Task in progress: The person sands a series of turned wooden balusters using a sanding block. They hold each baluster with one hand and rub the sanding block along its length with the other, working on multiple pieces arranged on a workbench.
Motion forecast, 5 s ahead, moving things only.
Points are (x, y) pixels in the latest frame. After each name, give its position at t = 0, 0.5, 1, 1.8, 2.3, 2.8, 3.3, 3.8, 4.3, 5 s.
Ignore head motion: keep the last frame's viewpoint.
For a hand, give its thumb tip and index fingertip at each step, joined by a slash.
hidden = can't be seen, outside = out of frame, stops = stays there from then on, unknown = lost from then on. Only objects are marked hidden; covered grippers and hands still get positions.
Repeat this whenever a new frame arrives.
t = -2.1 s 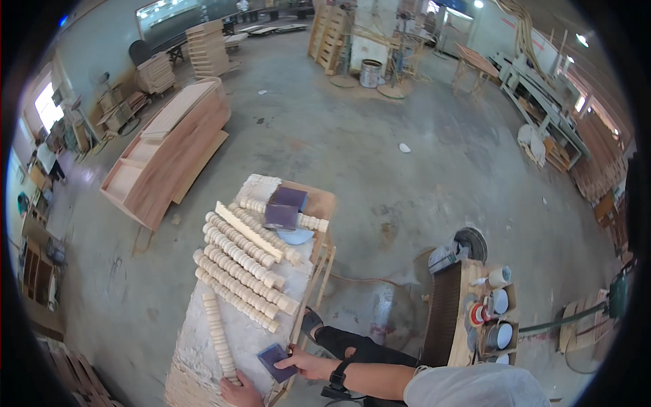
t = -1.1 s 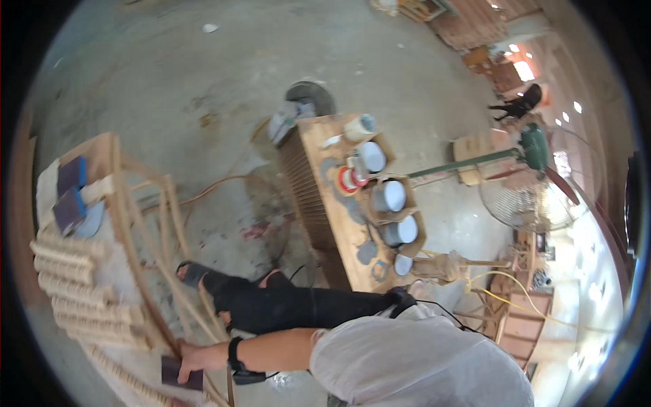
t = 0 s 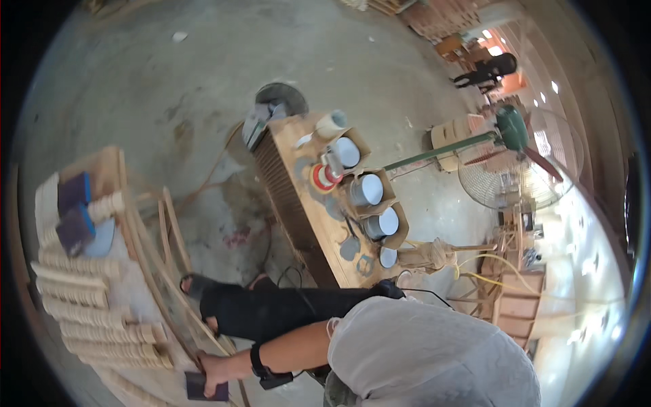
turned wooden baluster: (127, 387) outside outside outside outside outside outside outside outside (178, 391)
purple and blue sanding block: (206, 387) (207, 374) (184, 346) (168, 335) (216, 338) (186, 283) (121, 238) (131, 288) (169, 348) (216, 406)
left hand: outside outside outside (188, 404)/outside outside (474, 360)/(437, 392) (402, 355)/(367, 383) unknown
right hand: (209, 394)/(195, 361) (195, 367)/(176, 356) (172, 343)/(175, 351) (160, 333)/(164, 334) (202, 338)/(200, 340) (171, 278)/(164, 289) (110, 221)/(107, 231) (118, 283)/(112, 285) (160, 350)/(139, 340) (221, 401)/outside

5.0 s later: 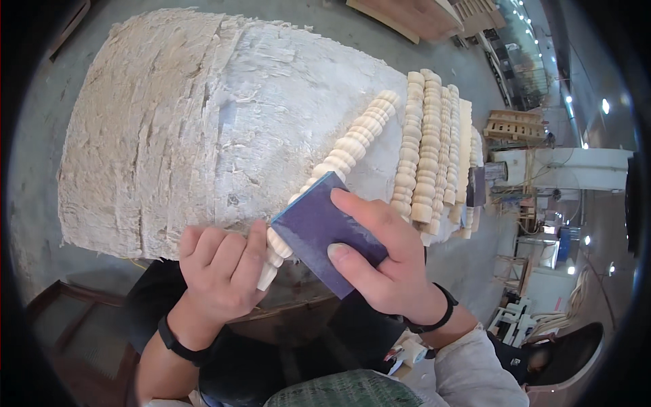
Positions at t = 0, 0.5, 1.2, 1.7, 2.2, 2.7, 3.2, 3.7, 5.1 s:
turned wooden baluster: (334, 168) (339, 172) (335, 178) (342, 164) (341, 175) (327, 157) (343, 186) (346, 182) (355, 172)
purple and blue sanding block: (328, 233) (328, 240) (381, 240) (291, 202) (326, 207) (313, 197) (372, 234) (339, 221) (366, 239)
left hand: (273, 247)/(269, 224) (267, 251)/(266, 229) (266, 253)/(270, 217) (266, 260)/(268, 221) (273, 255)/(284, 218) (257, 233)/(262, 209) (269, 252)/(277, 218) (271, 257)/(280, 216) (286, 241)/(285, 218)
right hand: (337, 253)/(335, 198) (336, 266)/(330, 220) (382, 261)/(394, 209) (301, 224)/(288, 168) (335, 225)/(328, 174) (319, 220)/(314, 175) (373, 255)/(386, 210) (335, 237)/(344, 198) (386, 239)/(375, 199)

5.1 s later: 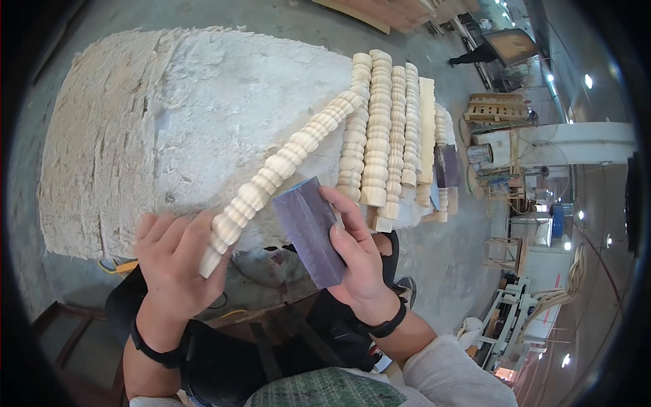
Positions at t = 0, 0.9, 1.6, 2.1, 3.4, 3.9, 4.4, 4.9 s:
turned wooden baluster: (286, 161) (299, 153) (283, 163) (284, 162) (286, 154) (281, 151) (284, 148) (276, 146)
purple and blue sanding block: (310, 231) (302, 203) (320, 237) (277, 237) (281, 236) (296, 247) (246, 192) (291, 242)
left hand: (225, 238)/(217, 215) (222, 234)/(227, 212) (231, 232)/(227, 212) (231, 227)/(221, 214) (240, 218)/(227, 210) (235, 220)/(230, 205) (233, 221)/(223, 217) (239, 209)/(229, 207)
right hand: (330, 228)/(319, 188) (307, 222)/(307, 174) (323, 258)/(332, 210) (279, 256)/(281, 213) (278, 251)/(286, 210) (298, 264)/(306, 229) (254, 213)/(254, 168) (296, 260)/(294, 228)

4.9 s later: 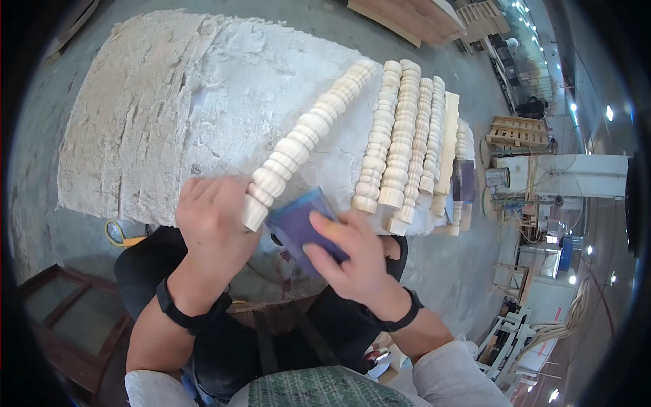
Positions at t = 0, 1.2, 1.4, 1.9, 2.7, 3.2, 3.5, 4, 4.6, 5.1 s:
turned wooden baluster: (305, 135) (312, 132) (310, 137) (299, 107) (303, 123) (296, 123) (294, 123) (298, 125) (295, 130) (291, 131)
purple and blue sanding block: (308, 231) (317, 215) (303, 228) (234, 195) (307, 226) (356, 221) (348, 219) (346, 212) (326, 241) (345, 212)
left hand: (261, 191)/(252, 188) (256, 201)/(259, 179) (262, 204)/(263, 180) (254, 209)/(248, 182) (259, 200)/(247, 194) (268, 200)/(250, 204) (268, 201)/(249, 202) (265, 202)/(252, 196) (251, 209)/(251, 194) (239, 218)/(248, 171)
right hand: (311, 249)/(313, 217) (305, 241)/(338, 213) (289, 259)/(317, 219) (223, 248)/(240, 181) (297, 254)/(318, 207) (410, 204)/(353, 179) (395, 198)/(343, 175) (399, 216)/(351, 182) (330, 260)/(337, 224) (370, 222)/(349, 183)

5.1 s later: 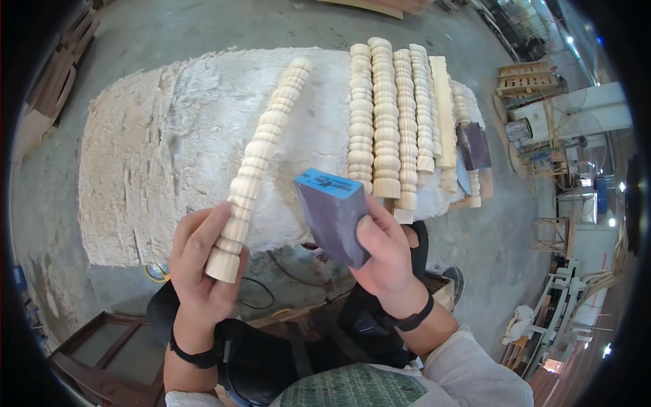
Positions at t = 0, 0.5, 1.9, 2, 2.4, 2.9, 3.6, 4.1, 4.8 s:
turned wooden baluster: (258, 155) (232, 158) (261, 190) (253, 199) (244, 189) (253, 186) (243, 194) (243, 196) (239, 177)
purple and blue sanding block: (334, 217) (308, 193) (255, 202) (240, 171) (240, 183) (262, 220) (254, 208) (252, 215) (293, 220)
left hand: (234, 245)/(227, 204) (194, 246)/(191, 210) (221, 228)/(207, 227) (221, 229)/(211, 229) (213, 214)/(204, 212) (211, 218)/(206, 218) (220, 225)/(199, 218) (223, 221)/(204, 215) (220, 209)/(197, 211)
right hand: (358, 223)/(335, 186) (302, 222)/(305, 172) (248, 218)/(241, 184) (234, 185)/(227, 154) (232, 195)/(228, 173) (252, 236)/(248, 214) (248, 210)/(247, 173) (245, 221)/(237, 196) (288, 223)/(290, 192)

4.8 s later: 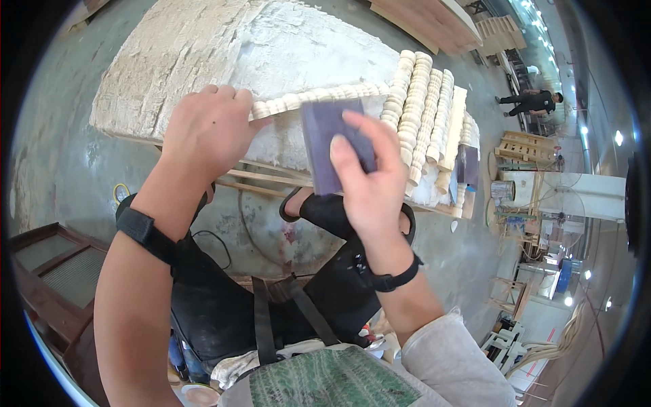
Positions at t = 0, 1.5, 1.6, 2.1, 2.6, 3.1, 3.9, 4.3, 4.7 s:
turned wooden baluster: (291, 102) (307, 110) (307, 113) (303, 111) (310, 107) (299, 103) (307, 113) stops
purple and blue sanding block: (337, 143) (363, 160) (367, 155) (324, 113) (331, 114) (293, 96) (329, 108) (336, 124) (332, 129)
left hand: (258, 122)/(236, 115) (247, 136)/(243, 114) (243, 138)/(251, 108) (259, 135)/(256, 117) (276, 125)/(262, 114) (273, 115)/(251, 109) (275, 129)/(259, 120) stops
right hand: (332, 144)/(343, 121) (362, 162)/(379, 127) (369, 153)/(386, 119) (327, 110)/(326, 88) (325, 116)/(328, 92) (303, 76)/(306, 75) (332, 101)/(333, 87) (335, 119)/(335, 110) (329, 134)/(330, 114)

